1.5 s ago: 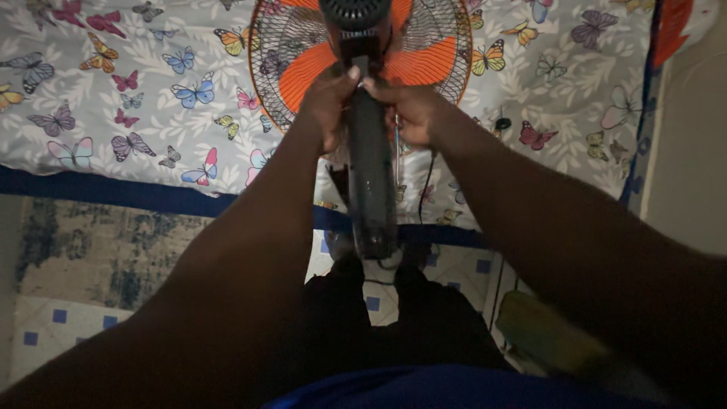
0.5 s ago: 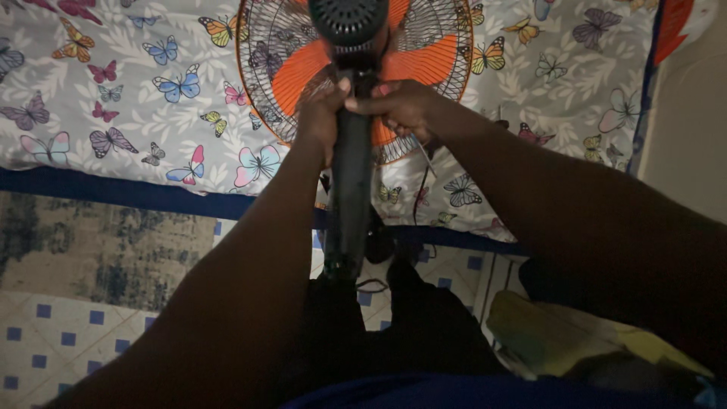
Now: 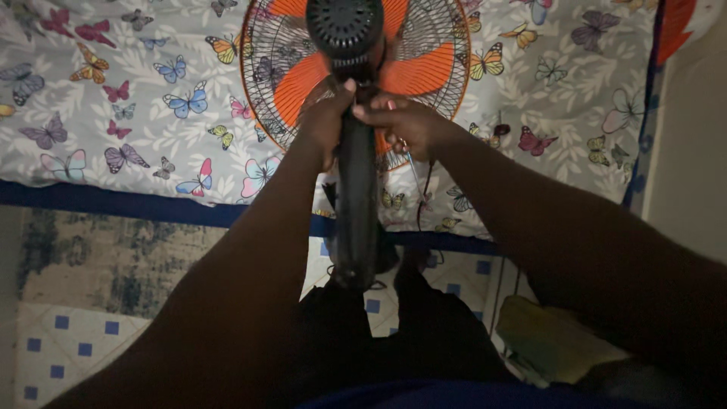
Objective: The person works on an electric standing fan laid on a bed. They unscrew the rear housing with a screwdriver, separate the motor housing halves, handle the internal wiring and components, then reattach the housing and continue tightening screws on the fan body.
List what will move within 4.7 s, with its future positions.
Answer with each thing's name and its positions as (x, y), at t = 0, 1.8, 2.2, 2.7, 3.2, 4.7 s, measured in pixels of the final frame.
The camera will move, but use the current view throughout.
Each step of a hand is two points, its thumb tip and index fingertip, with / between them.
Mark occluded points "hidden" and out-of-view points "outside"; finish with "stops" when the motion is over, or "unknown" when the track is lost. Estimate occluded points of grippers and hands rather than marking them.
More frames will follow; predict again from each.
orange and black electric fan: (354, 75) (374, 51) (406, 59) (401, 66) (388, 86) (366, 94)
black housing cover with orange button panel: (331, 195) (323, 204) (323, 204) (322, 209) (304, 278) (266, 261)
red-handled screwdriver: (406, 148) (400, 118) (416, 142) (422, 151) (435, 197) (487, 106)
left hand: (351, 82)/(358, 90) (409, 17)/outside (340, 55)/(297, 29) (321, 164)/(344, 176) (306, 204)/(330, 194) (293, 196)/(307, 191)
right hand: (356, 111)/(370, 115) (392, 57)/(373, 74) (396, 87)/(387, 100) (395, 83)/(409, 108) (399, 147)/(403, 153) (484, 6)/(472, 31)

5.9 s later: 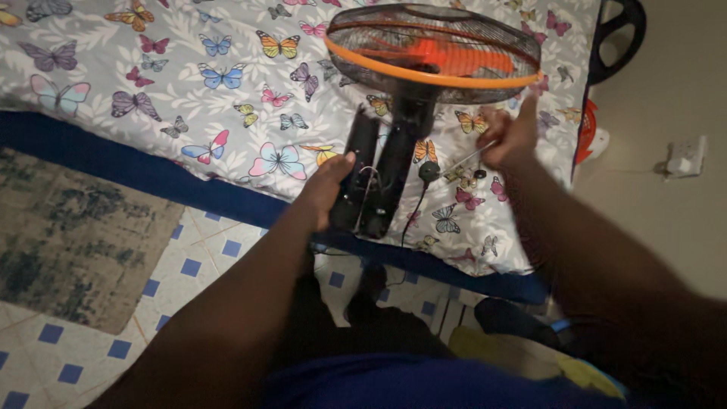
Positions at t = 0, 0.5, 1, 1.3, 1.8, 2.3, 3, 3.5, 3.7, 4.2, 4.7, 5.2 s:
orange and black electric fan: (418, 93) (414, 95) (417, 99) (418, 102) (422, 99) (411, 102) (397, 106) (406, 105) (409, 102) stops
black housing cover with orange button panel: (356, 170) (350, 173) (363, 162) (381, 169) (436, 167) (372, 178) (345, 174) (376, 176) (376, 174) (357, 167) (355, 170) (376, 170)
red-handled screwdriver: (483, 149) (428, 229) (416, 232) (412, 234) (408, 226) (406, 226) (383, 242) (397, 249) (396, 250) (401, 245) (407, 246) (401, 250)
left hand: (353, 151)/(362, 161) (340, 149)/(361, 172) (350, 142)/(373, 166) (370, 164)/(384, 170) (441, 198)/(415, 174) (373, 174)/(372, 174) (351, 175)/(350, 169) (394, 189)/(358, 158) (392, 182)/(358, 155) (358, 162)/(359, 168) (346, 169)/(359, 159) (385, 183)/(364, 151)
right hand: (538, 93)/(495, 108) (408, 173)/(414, 184) (405, 171)/(411, 185) (413, 183)/(415, 181) (423, 187)/(415, 181) (413, 183)/(405, 180) (373, 196)/(376, 209) (387, 198)/(388, 207) (390, 191)/(390, 206) (382, 186)/(382, 198) (390, 182)/(381, 196) (384, 190)/(383, 203)

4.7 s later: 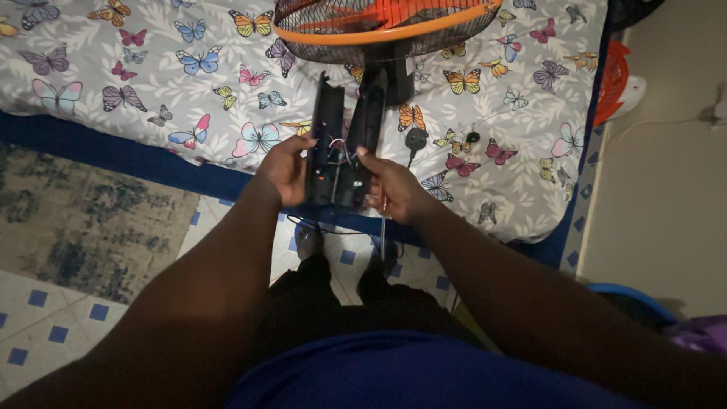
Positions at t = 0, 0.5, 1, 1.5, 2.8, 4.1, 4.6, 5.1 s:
orange and black electric fan: (381, 62) (382, 62) (380, 67) (379, 65) (394, 56) (396, 57) (403, 48) (408, 39)
black housing cover with orange button panel: (325, 141) (350, 140) (330, 133) (352, 139) (378, 139) (384, 141) (388, 129) (392, 122)
red-handled screwdriver: (384, 216) (384, 221) (379, 214) (381, 217) (403, 170) (393, 215) (394, 218) (411, 226)
left hand: (315, 141)/(330, 129) (360, 153)/(339, 121) (335, 134)/(334, 123) (363, 158)/(339, 124) (380, 147)/(392, 162) (382, 89)/(394, 125) (380, 95)/(400, 128) (375, 92)/(406, 119)
right hand: (361, 151)/(356, 166) (362, 160)/(363, 174) (364, 152)/(370, 168) (364, 152)/(370, 171) (385, 97)/(386, 120) (396, 151)/(377, 185) (404, 142)/(382, 174) (416, 158)/(404, 176)

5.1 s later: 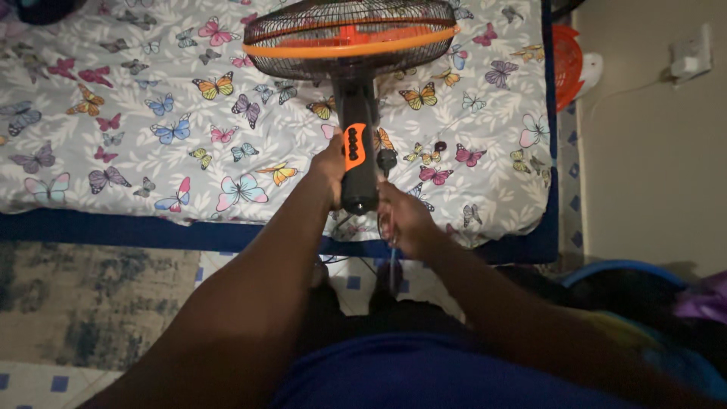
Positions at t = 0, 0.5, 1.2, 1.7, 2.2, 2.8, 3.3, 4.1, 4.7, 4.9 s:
orange and black electric fan: (352, 74) (352, 80) (337, 91) (308, 75) (327, 96) (322, 99) (325, 98) (322, 98) (321, 90) (323, 98)
black housing cover with orange button panel: (357, 150) (354, 154) (327, 164) (302, 155) hidden hidden hidden hidden hidden hidden
red-handled screwdriver: (393, 244) (378, 163) (353, 159) hidden hidden (353, 182) (359, 162) (352, 156) (377, 209) (364, 227)
left hand: (335, 126)/(370, 144) (333, 141)/(366, 152) (350, 179)/(312, 147) (328, 163)/(324, 146) (332, 167)/(345, 168) (335, 163)/(340, 163) (342, 150)/(341, 157) (341, 141)/(343, 134) (339, 111)/(341, 131) (339, 120)/(341, 140)
right hand: (384, 179)/(378, 198) (371, 111)/(354, 139) (352, 106)/(326, 125) (318, 77)/(316, 90) (320, 107)/(343, 101) (321, 114)/(323, 130) (329, 88)/(329, 112) (334, 89)/(327, 124) (366, 132)/(340, 165) (326, 174)/(327, 188)

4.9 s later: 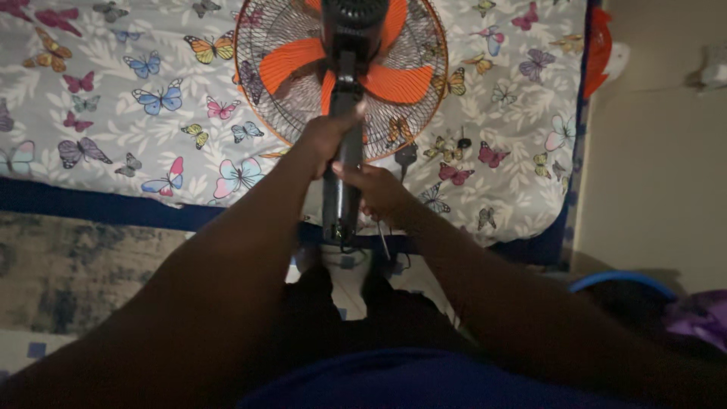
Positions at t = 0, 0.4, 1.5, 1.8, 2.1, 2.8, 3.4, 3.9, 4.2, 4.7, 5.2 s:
red-handled screwdriver: (381, 231) hidden hidden hidden hidden (418, 156) (405, 119) (394, 62) (385, 61) (383, 66) (363, 66)
left hand: (362, 110)/(360, 131) (374, 133)/(354, 136) (361, 137)/(349, 123) (370, 141)/(359, 131) (373, 142)/(357, 129) (373, 142)/(348, 114) (373, 138)/(345, 111) (373, 136)/(347, 106) (374, 136)/(349, 105) (374, 134)/(345, 105) (374, 134)/(343, 104)
right hand: (344, 171)/(342, 184) (409, 167)/(403, 165) (470, 140)/(475, 132) (442, 144)/(448, 141) (442, 131)/(449, 132) (365, 112)/(365, 105) (387, 77)/(391, 79) (391, 22)/(402, 16) (375, 37)/(383, 25) (379, 52)/(381, 43) (367, 70)/(355, 50)

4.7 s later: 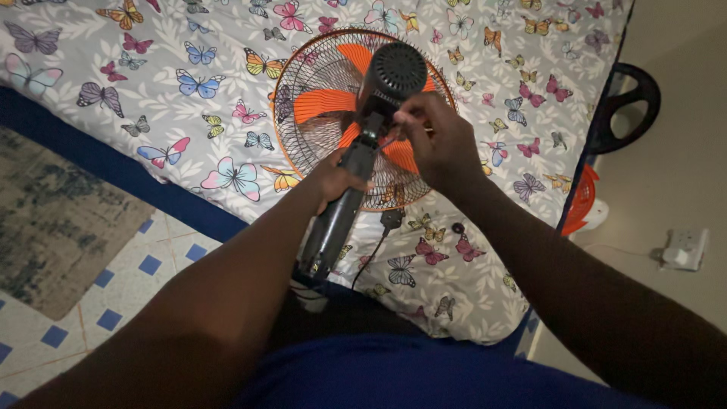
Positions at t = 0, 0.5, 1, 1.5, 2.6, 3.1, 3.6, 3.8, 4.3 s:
red-handled screwdriver: (400, 130) (384, 123) (377, 125) (390, 117) (403, 131) (392, 139) (378, 132) (387, 125) (394, 134)
right hand: (401, 118)/(405, 112) (385, 127)/(382, 108) (388, 133)/(388, 123) (396, 104)/(399, 95) (416, 122)/(418, 116) (401, 133)/(406, 123) (376, 129)/(385, 115) (394, 107)/(403, 93) (403, 129)/(409, 116)

